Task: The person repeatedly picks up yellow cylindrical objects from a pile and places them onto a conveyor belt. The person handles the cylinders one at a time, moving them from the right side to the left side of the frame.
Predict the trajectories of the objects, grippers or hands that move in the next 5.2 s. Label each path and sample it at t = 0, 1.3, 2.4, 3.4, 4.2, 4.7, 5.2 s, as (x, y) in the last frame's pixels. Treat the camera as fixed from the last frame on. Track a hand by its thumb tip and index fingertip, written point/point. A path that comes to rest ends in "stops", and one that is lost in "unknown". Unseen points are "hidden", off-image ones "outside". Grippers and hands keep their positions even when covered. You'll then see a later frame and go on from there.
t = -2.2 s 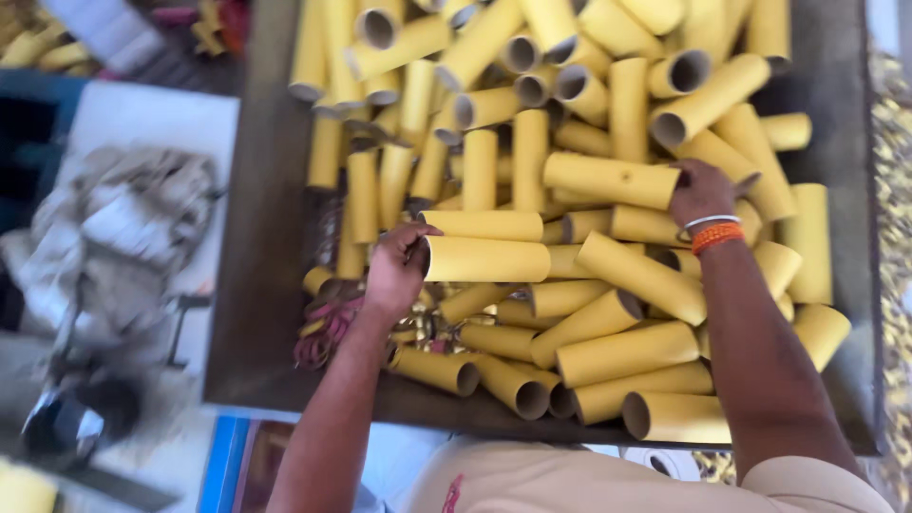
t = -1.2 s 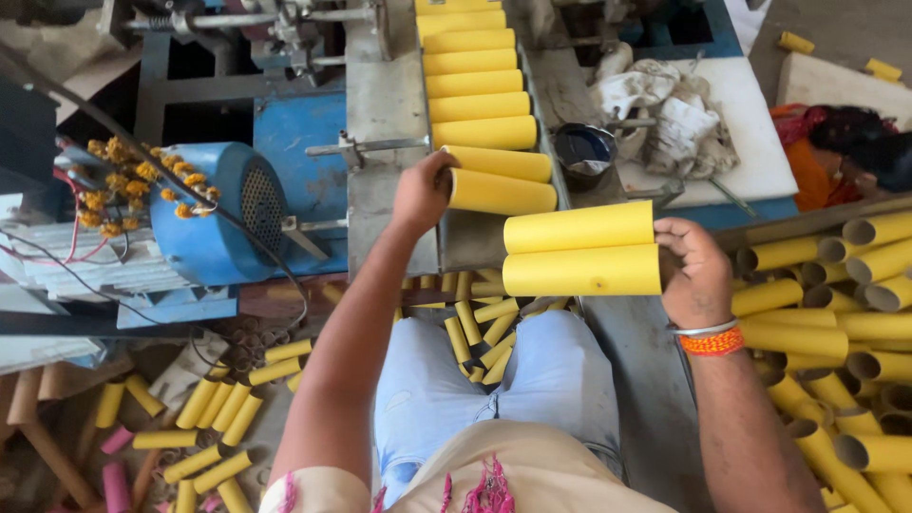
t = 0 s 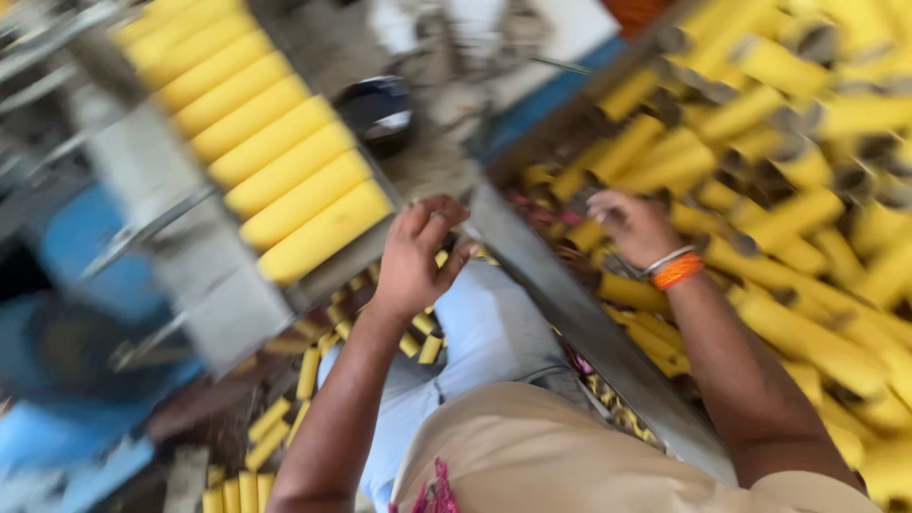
pair of yellow cardboard tubes: hidden (646, 142) (311, 232) (283, 194) stops
pair of yellow cardboard tubes: hidden hidden hidden (561, 222) (491, 171) (383, 213) (331, 222)
left hand: (476, 251)/(464, 216) (605, 240)/(574, 161) (398, 244)/(354, 168) (569, 225)/(549, 206) (413, 288)/(358, 246) (261, 300)/(221, 282) (362, 272)/(308, 197)
right hand: (599, 215)/(592, 203) (716, 120)/(742, 89) (519, 176)/(523, 165) (589, 192)/(596, 171) (545, 144)/(558, 113) (402, 185)/(392, 153) (367, 203)/(361, 182)

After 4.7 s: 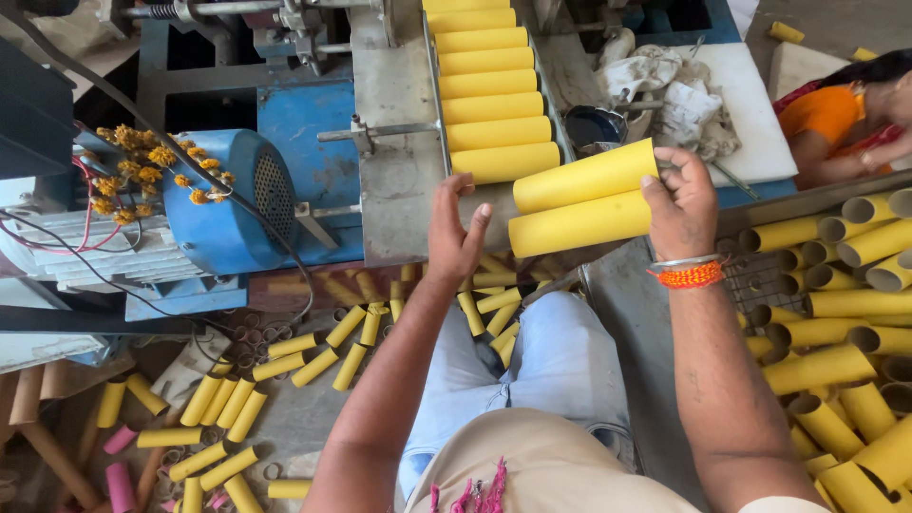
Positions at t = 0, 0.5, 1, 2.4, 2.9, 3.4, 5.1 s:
pair of yellow cardboard tubes: (584, 200) (535, 185) (531, 172) (511, 110) stops
pair of yellow cardboard tubes: hidden hidden hidden hidden (662, 206) (518, 178) (496, 113)
left hand: (489, 206)/(466, 176) (549, 235)/(551, 153) (547, 226)/(540, 158) (534, 197)/(527, 154) (549, 191)/(531, 144) (513, 220)/(521, 166) (764, 303)/(767, 261)
right hand: (644, 181)/(655, 152) (593, 183)/(603, 163) (715, 267)/(729, 250) (666, 296)/(666, 296) (736, 206)/(732, 189) (615, 180)/(609, 162) (818, 304)/(823, 285)

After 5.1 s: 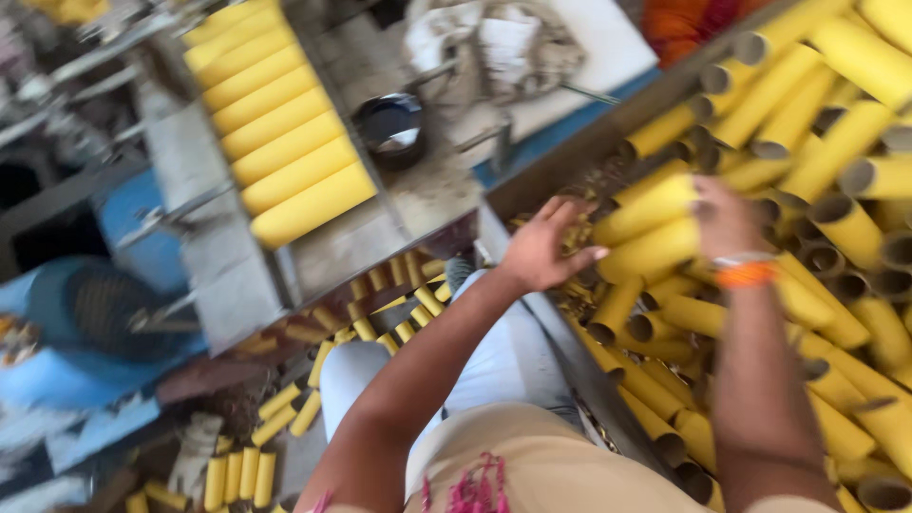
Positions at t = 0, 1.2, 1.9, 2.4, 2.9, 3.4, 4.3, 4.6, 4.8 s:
pair of yellow cardboard tubes: (648, 225) (322, 246) (285, 214) stops
pair of yellow cardboard tubes: hidden hidden (782, 110) (794, 119) (664, 233) (514, 231) (293, 261) (293, 247) (293, 247)
left hand: (599, 251)/(590, 204) (346, 281)/(316, 236) (615, 289)/(619, 249) (601, 281)/(605, 252) (606, 269)/(606, 229) (505, 320)/(477, 258) (338, 300)/(307, 241) (560, 328)/(561, 276) (613, 348)/(612, 291)
right hand: (694, 199)/(692, 176) (392, 197)/(388, 184) (672, 249)/(692, 220) (726, 168)/(767, 135) (695, 250)/(690, 233) (604, 216)/(609, 200) (505, 255)/(498, 238) (641, 299)/(658, 272) (705, 291)/(742, 268)

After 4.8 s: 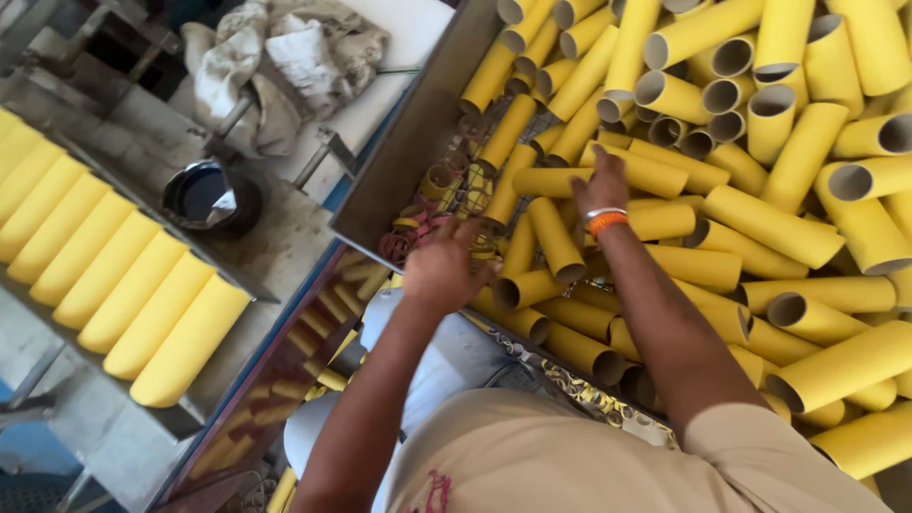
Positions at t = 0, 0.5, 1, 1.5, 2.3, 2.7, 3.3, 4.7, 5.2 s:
pair of yellow cardboard tubes: (596, 175) (598, 161) (566, 153) (228, 286) (164, 321) (93, 330) stops
yellow cardboard tube: hidden hidden hidden hidden hidden (476, 300) (515, 282) (182, 361) (167, 329)
pair of yellow cardboard tubes: hidden hidden hidden hidden hidden hidden (547, 230) (328, 238) (312, 299)
left hand: (497, 265)/(474, 216) (486, 261)/(462, 227) (482, 253)/(459, 210) (298, 332)/(216, 298) (215, 347)/(165, 318) (437, 283)/(424, 244) (496, 268)/(496, 262) (76, 457)/(65, 431) (58, 438)/(45, 417)
right hand: (570, 180)/(587, 146) (625, 163)/(671, 147) (611, 131)/(623, 103) (304, 208)/(285, 170) (430, 193)/(426, 169) (525, 270)/(503, 236) (585, 220)/(580, 207) (351, 238)/(353, 233) (319, 294)/(307, 293)

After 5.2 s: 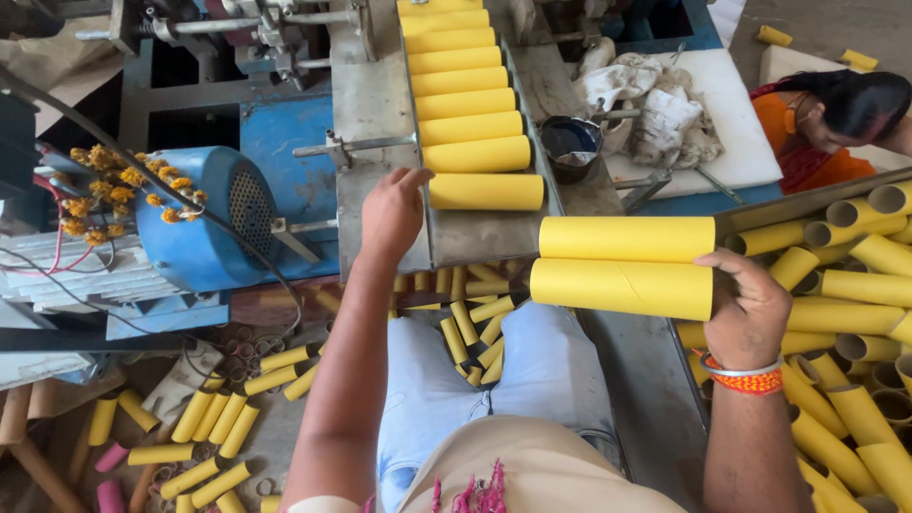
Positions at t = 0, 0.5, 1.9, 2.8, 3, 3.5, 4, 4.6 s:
yellow cardboard tube: (486, 192) (456, 120) stops
pair of yellow cardboard tubes: (624, 265) (553, 232) (468, 159) stops
pair of yellow cardboard tubes: hidden hidden hidden (749, 274) (751, 271) (758, 258) (493, 209) (446, 185)
left hand: (416, 191)/(429, 174) (448, 235)/(432, 206) (720, 321)/(722, 291) (712, 311)/(691, 288) (714, 307)/(699, 276) (687, 308)/(665, 227) (491, 254)/(480, 201) (683, 308)/(691, 262)
right hand: (699, 269)/(700, 262) (614, 221)/(611, 212) (678, 333)/(705, 316) (696, 279)/(696, 277) (736, 268)/(736, 268) (835, 270)/(831, 257) (561, 203)/(546, 185) (697, 354)/(702, 335)

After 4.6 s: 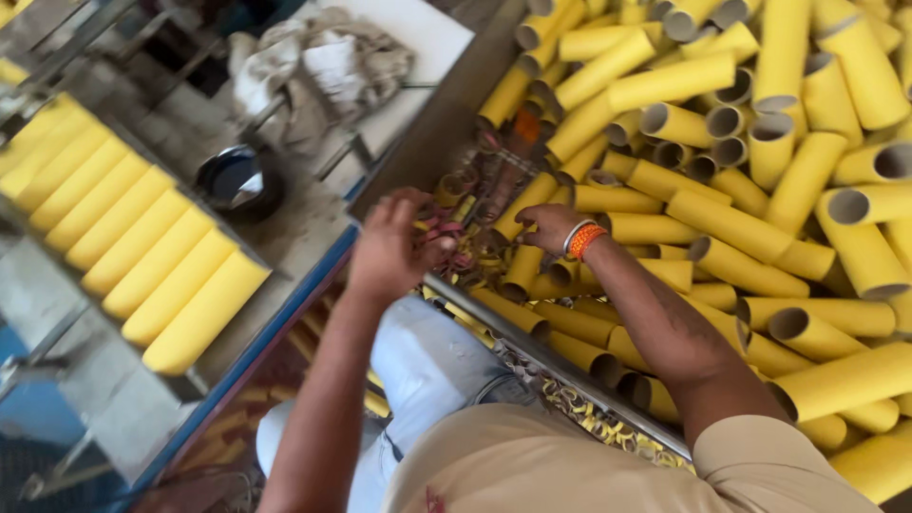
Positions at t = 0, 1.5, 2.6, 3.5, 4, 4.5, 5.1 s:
pair of yellow cardboard tubes: hidden (498, 206) (191, 304) (133, 287) stops
pair of yellow cardboard tubes: hidden hidden hidden (650, 93) (550, 145) (382, 216) (166, 330)
left hand: (440, 244)/(415, 200) (445, 260)/(413, 205) (245, 334)/(182, 299) (489, 262)/(471, 237) (486, 253)/(468, 224) (406, 298)/(354, 238) (239, 334)/(179, 304)
right hand: (523, 238)/(519, 217) (543, 179)/(532, 169) (400, 222)/(393, 208) (682, 74)/(712, 31) (566, 130)/(570, 109) (464, 152)/(469, 113) (206, 265)/(195, 256)

